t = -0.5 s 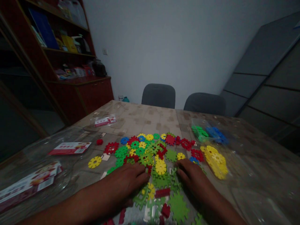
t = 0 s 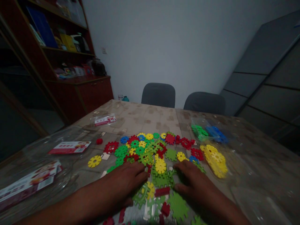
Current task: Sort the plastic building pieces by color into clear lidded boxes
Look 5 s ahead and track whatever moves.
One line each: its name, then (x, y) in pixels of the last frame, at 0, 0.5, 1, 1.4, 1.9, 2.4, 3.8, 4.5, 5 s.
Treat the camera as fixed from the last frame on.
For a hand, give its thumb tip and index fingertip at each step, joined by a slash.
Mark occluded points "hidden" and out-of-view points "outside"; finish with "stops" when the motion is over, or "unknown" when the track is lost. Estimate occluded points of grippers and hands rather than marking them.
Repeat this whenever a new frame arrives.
stack of light green square building pieces: (172, 179) (171, 180) (170, 178) (173, 179) (178, 176) (185, 177) (186, 165) (172, 178) (174, 176)
light green lattice building piece: (141, 195) (146, 184) (148, 181) (148, 179) (150, 178) (157, 184) hidden (156, 183) (154, 187)
left hand: (128, 202)/(150, 181) (132, 192)/(151, 179) (138, 194)/(154, 174) (145, 189)/(154, 172) (144, 194)/(156, 167) (149, 197)/(161, 180) (155, 212)/(165, 189) (144, 211)/(153, 189) (143, 201)/(157, 187)
right hand: (178, 186)/(172, 171) (179, 191)/(172, 175) (177, 188)/(170, 173) (180, 192)/(172, 176) (183, 185)/(174, 165) (191, 187)/(180, 164) (183, 167)/(179, 152) (176, 173)/(171, 165) (176, 188)/(169, 167)

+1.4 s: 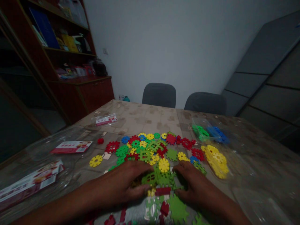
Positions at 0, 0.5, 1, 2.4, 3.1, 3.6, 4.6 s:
stack of light green square building pieces: (173, 179) (179, 176) (185, 177) (185, 165) (172, 178) (174, 176) (176, 178)
light green lattice building piece: (149, 179) (151, 178) (158, 184) hidden (157, 183) (154, 187) (156, 184)
left hand: (146, 189)/(155, 172) (145, 194)/(157, 167) (150, 197)/(162, 180) (156, 212)/(166, 189) (145, 211)/(154, 188) (144, 201)/(158, 187) (155, 204)/(164, 171)
right hand: (180, 192)/(173, 176) (184, 185)/(175, 165) (192, 188)/(180, 164) (183, 167)/(180, 152) (177, 173)/(172, 165) (177, 188)/(170, 167) (182, 188)/(170, 169)

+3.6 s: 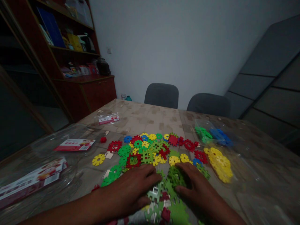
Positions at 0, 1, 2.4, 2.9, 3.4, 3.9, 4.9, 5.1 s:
stack of light green square building pieces: (177, 178) (180, 180) (158, 187) (262, 153) (259, 158) (289, 202) (258, 211) (258, 211)
left hand: (146, 202)/(160, 189) (158, 206)/(167, 173) (145, 170)/(153, 159) (142, 168)/(151, 158) (142, 168)/(150, 158) (141, 167)/(150, 157) (136, 169)/(143, 165) (131, 177)/(148, 165)
right hand: (179, 190)/(172, 168) (185, 191)/(173, 170) (155, 204)/(151, 179) (258, 154)/(247, 148) (257, 154)/(249, 153) (281, 205)/(267, 187) unknown

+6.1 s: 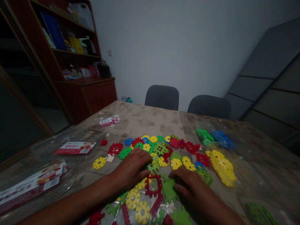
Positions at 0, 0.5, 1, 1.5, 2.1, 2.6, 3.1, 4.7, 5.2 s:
stack of light green lattice building pieces: (169, 188) (174, 189) (172, 188) (172, 186) (173, 190) (261, 187) (287, 217) (273, 216) (273, 216)
bunch of light green square building pieces: (204, 176) (204, 176) (204, 176) (204, 176) (204, 176) (204, 176) (204, 176) hidden (197, 173)
left hand: (150, 172)/(150, 167) (168, 209)/(170, 189) (157, 198)/(160, 187) (155, 197)/(156, 191) (156, 198)/(158, 191) (158, 193)/(160, 190) (154, 191)/(159, 187) unknown
right hand: (178, 184)/(171, 180) (185, 182)/(178, 178) (190, 200)/(177, 179) (185, 199)/(172, 174) (179, 208)/(168, 187) (260, 199)/(243, 176) outside/(272, 207) (176, 180)/(172, 172) (202, 182)/(192, 167)

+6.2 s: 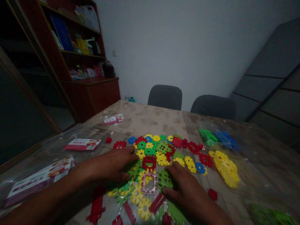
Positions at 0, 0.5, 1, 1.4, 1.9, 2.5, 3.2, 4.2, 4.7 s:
bunch of light green square building pieces: (166, 179) (164, 181) (168, 175) (168, 176) (163, 177) (163, 177) (165, 177) (166, 181) (176, 185)
light green window building piece: (135, 171) (147, 167) (150, 177) (152, 184) (152, 177) hidden hidden hidden hidden
left hand: (127, 176)/(139, 164) (144, 177)/(153, 160) (142, 189)/(153, 171) (144, 192)/(158, 179) (145, 184)/(155, 171) (157, 186)/(162, 168) (151, 186)/(162, 175) (153, 180)/(161, 173) (154, 180)/(161, 173)
right hand: (167, 192)/(163, 171) (167, 193)/(161, 173) (171, 184)/(167, 170) (174, 187)/(166, 170) (166, 186)/(164, 167) (170, 189)/(166, 170) (167, 190)/(162, 171) (168, 195)/(167, 177) (175, 198)/(174, 183)

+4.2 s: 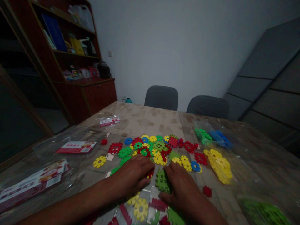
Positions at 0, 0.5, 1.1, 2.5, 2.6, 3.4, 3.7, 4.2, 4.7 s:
bunch of light green square building pieces: (162, 181) (171, 183) outside (263, 209) stops
light green triangular building piece: hidden hidden outside (180, 206) (171, 195) stops
yellow plastic gear pieces: (186, 163) (186, 163) (186, 163) (186, 163) (186, 163) (180, 165) (179, 162) (174, 172) (184, 163)
left hand: (149, 180)/(157, 173) (150, 180)/(157, 173) (147, 178)/(156, 172) (127, 181)/(146, 163) (131, 180)/(147, 162) (141, 171)/(139, 172) unknown
right hand: (164, 195)/(163, 177) (171, 197)/(170, 183) outside/(284, 207) (192, 222)/(176, 197) (183, 198)/(173, 189) (178, 164)/(180, 168) (178, 161)/(179, 169) (177, 178)/(171, 171) (184, 169)/(182, 166)

